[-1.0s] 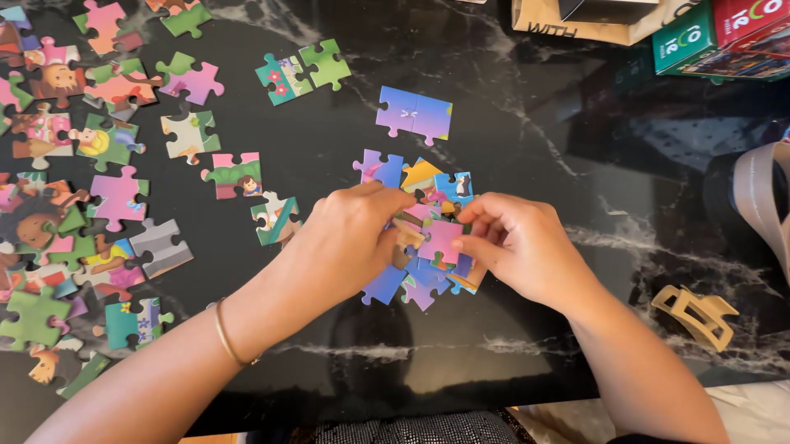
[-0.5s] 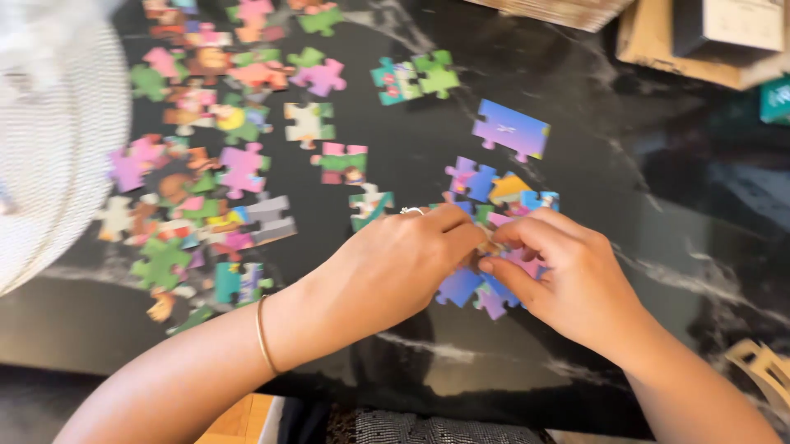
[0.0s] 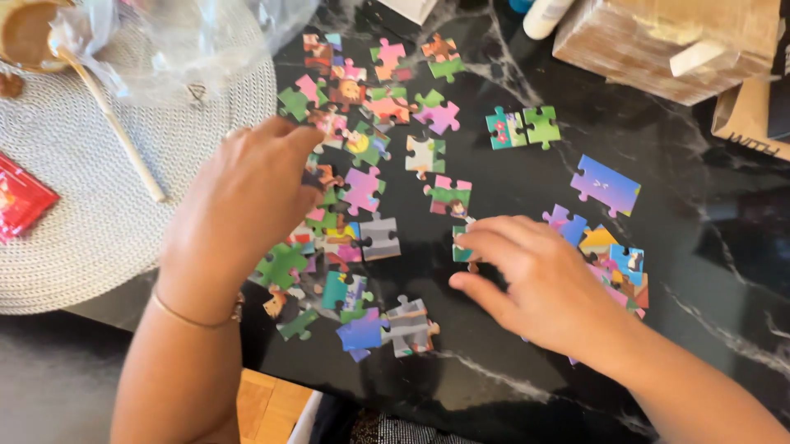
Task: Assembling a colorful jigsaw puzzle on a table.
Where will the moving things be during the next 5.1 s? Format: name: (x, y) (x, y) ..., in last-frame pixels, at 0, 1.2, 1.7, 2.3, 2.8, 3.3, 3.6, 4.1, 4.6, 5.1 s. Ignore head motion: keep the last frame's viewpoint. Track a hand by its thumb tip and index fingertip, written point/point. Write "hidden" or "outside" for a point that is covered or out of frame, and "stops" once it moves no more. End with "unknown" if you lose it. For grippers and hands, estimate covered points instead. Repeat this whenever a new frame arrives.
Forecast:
puzzle piece with dark-haired face: (327, 181) (376, 217) (408, 206) stops
green puzzle piece with pink tab: hidden hidden hidden hidden hidden hidden (371, 200) (376, 217) (399, 198) (339, 178)
left hand: (314, 185)/(324, 135) (346, 219)/(344, 182) (319, 203)/(305, 187) (320, 220)/(322, 207) (337, 228)/(334, 195) (347, 235)/(337, 212) (353, 214)/(336, 209) (359, 185)/(356, 189) (371, 212)/(348, 229) (324, 179)/(328, 171)
right hand: (457, 281)/(466, 244) (391, 236)/(389, 194) (420, 210)/(419, 182) (360, 338)/(340, 299) (380, 343)/(365, 309) (386, 259)/(391, 216) (392, 201)/(388, 199) (417, 235)/(410, 229) (407, 234)/(405, 239) (421, 202)/(415, 195)

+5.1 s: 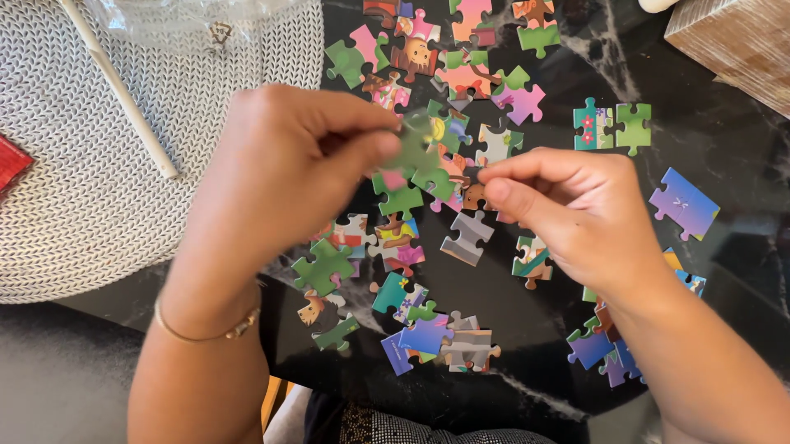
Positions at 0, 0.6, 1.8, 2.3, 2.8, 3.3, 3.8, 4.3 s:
green puzzle piece with pink tab: (412, 148) (399, 148) (387, 162) stops
red and gray puzzle piece: (349, 234) (349, 234) (349, 234) (440, 186) (459, 184) (436, 195) (424, 183) (424, 183)
left hand: (395, 147)/(398, 137) (381, 135)/(379, 117) (336, 141)/(309, 129) (407, 178)/(388, 150) (418, 180)/(421, 153) (413, 188)/(403, 152) (432, 305)/(445, 248) (433, 318)/(448, 315)
right hand: (496, 188)/(485, 177) (437, 207)/(443, 176) (370, 257)/(364, 205) (455, 187)/(460, 181) (474, 186)/(473, 172) (446, 193)/(450, 181) (523, 298)/(535, 268) (674, 354)/(683, 328)

